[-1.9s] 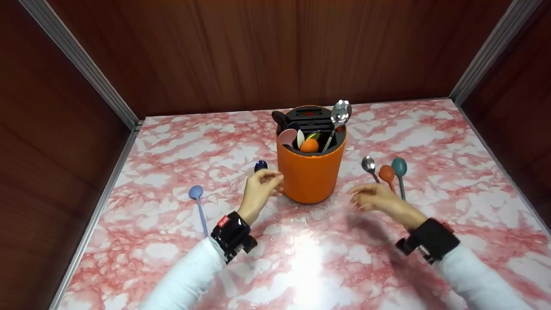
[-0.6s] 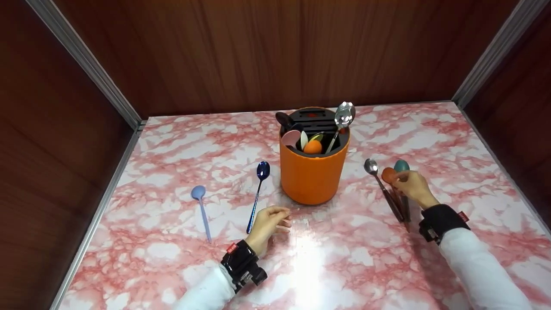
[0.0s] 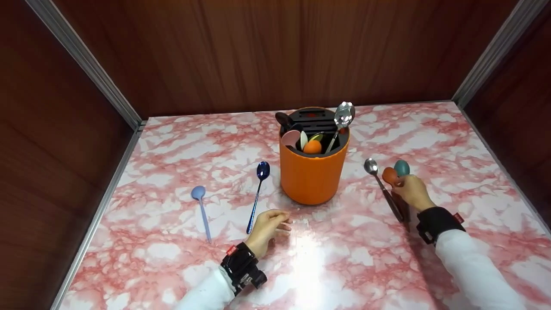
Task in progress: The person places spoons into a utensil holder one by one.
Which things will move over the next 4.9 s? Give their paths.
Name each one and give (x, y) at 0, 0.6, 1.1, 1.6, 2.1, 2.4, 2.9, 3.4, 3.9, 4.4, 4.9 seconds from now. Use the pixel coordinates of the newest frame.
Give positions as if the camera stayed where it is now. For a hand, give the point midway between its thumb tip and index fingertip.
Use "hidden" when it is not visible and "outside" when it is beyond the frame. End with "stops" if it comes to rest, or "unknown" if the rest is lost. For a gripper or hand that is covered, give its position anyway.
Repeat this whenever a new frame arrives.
orange plastic spoon: (395, 191) (392, 189) (392, 190) (391, 188) (378, 192) (369, 196) (357, 205) (346, 212) (336, 219) (336, 219) (341, 215)
left hand: (295, 212) (294, 215) (294, 216) (295, 216) (295, 217) (298, 218) (306, 221) (317, 227) (327, 236) (330, 239) (334, 235)
right hand: (397, 184) (396, 188) (397, 184) (390, 177) (379, 180) (372, 186) (363, 195) (353, 204) (343, 210) (342, 209) (347, 204)

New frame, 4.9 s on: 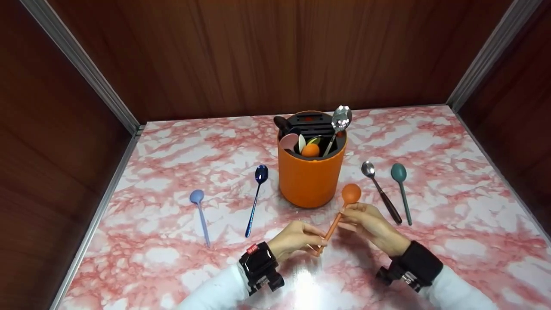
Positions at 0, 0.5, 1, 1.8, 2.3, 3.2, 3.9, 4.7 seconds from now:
orange plastic spoon: (339, 217) (341, 212) (345, 204) (349, 186) (359, 165) (352, 117) (324, 150) (324, 150)
left hand: (332, 237) (334, 235) (337, 228) (340, 210) (335, 208) (327, 226) (322, 229) (314, 232)
right hand: (345, 207) (347, 203) (352, 195) (356, 174) (368, 154) (359, 110) (362, 134) (391, 169)

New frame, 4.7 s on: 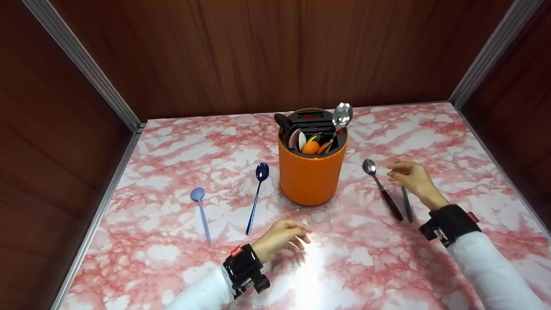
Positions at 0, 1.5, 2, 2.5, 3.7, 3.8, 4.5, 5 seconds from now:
teal plastic spoon: (405, 194) (405, 194) (398, 190) (402, 193) (369, 191) (367, 192) (349, 206) (344, 216)
left hand: (314, 230) (311, 235) (311, 236) (312, 236) (316, 235) (316, 234) (324, 235) (330, 237)
right hand: (392, 167) (411, 182) (404, 187) (405, 186) (381, 187) (377, 188) (353, 205) (345, 215)

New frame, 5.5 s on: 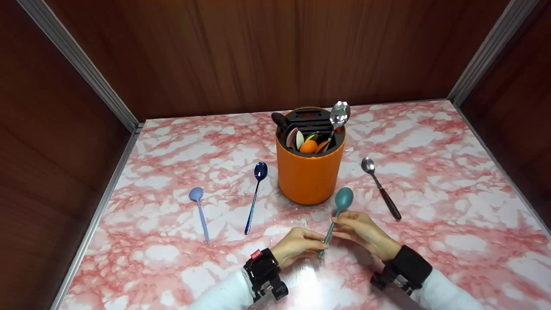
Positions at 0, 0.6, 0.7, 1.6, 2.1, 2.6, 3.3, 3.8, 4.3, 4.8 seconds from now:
teal plastic spoon: (333, 222) (337, 219) (338, 218) (342, 202) (345, 193) (346, 180) (361, 142) (368, 112) (355, 116) (337, 131)
left hand: (333, 241) (334, 240) (334, 239) (339, 226) (341, 217) (339, 205) (331, 199) (323, 209) (317, 213) (313, 214)
right hand: (338, 218) (341, 215) (342, 213) (347, 197) (348, 187) (349, 175) (360, 141) (367, 116) (356, 117) (346, 124)

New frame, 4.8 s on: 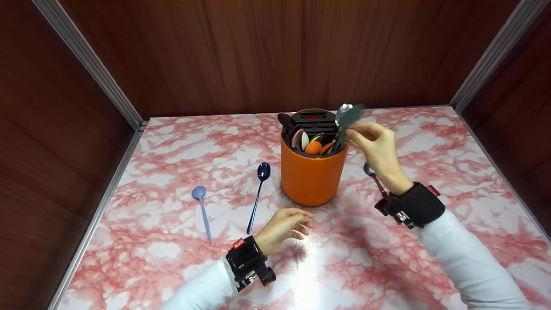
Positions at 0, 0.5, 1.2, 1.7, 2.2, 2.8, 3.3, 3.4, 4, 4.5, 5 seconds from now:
teal plastic spoon: (341, 133) (320, 144) stops
steel spoon with dark wooden handle: (381, 189) (381, 189) (381, 189) (381, 189) (381, 189) (381, 189) (382, 188) (381, 188) (379, 193) (373, 194) (363, 199)
left hand: (316, 215) (313, 219) (310, 220) (305, 223) (303, 225) (304, 228) (306, 232) (306, 232) (307, 233) (311, 232) (318, 231)
right hand: (351, 127) (364, 138) (380, 152) (386, 158) (387, 167) (386, 178) (384, 183) (384, 185) (379, 188) (372, 188) (364, 194)

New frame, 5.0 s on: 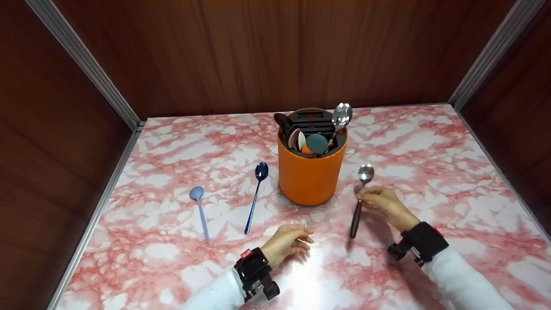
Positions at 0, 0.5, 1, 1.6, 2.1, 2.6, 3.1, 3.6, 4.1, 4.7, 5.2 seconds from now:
steel spoon with dark wooden handle: (360, 200) (348, 207) (338, 215) (336, 219) (340, 212) (342, 205) (346, 194) (350, 174) (353, 156) (367, 124) (360, 112)
left hand: (316, 231) (322, 232) (329, 233) (334, 239) (337, 232) (339, 225) (342, 215) (342, 196) (337, 185) (321, 195) (317, 200)
right hand: (362, 193) (351, 199) (341, 206) (340, 210) (344, 204) (348, 195) (352, 184) (356, 165) (359, 147) (372, 120) (366, 105)

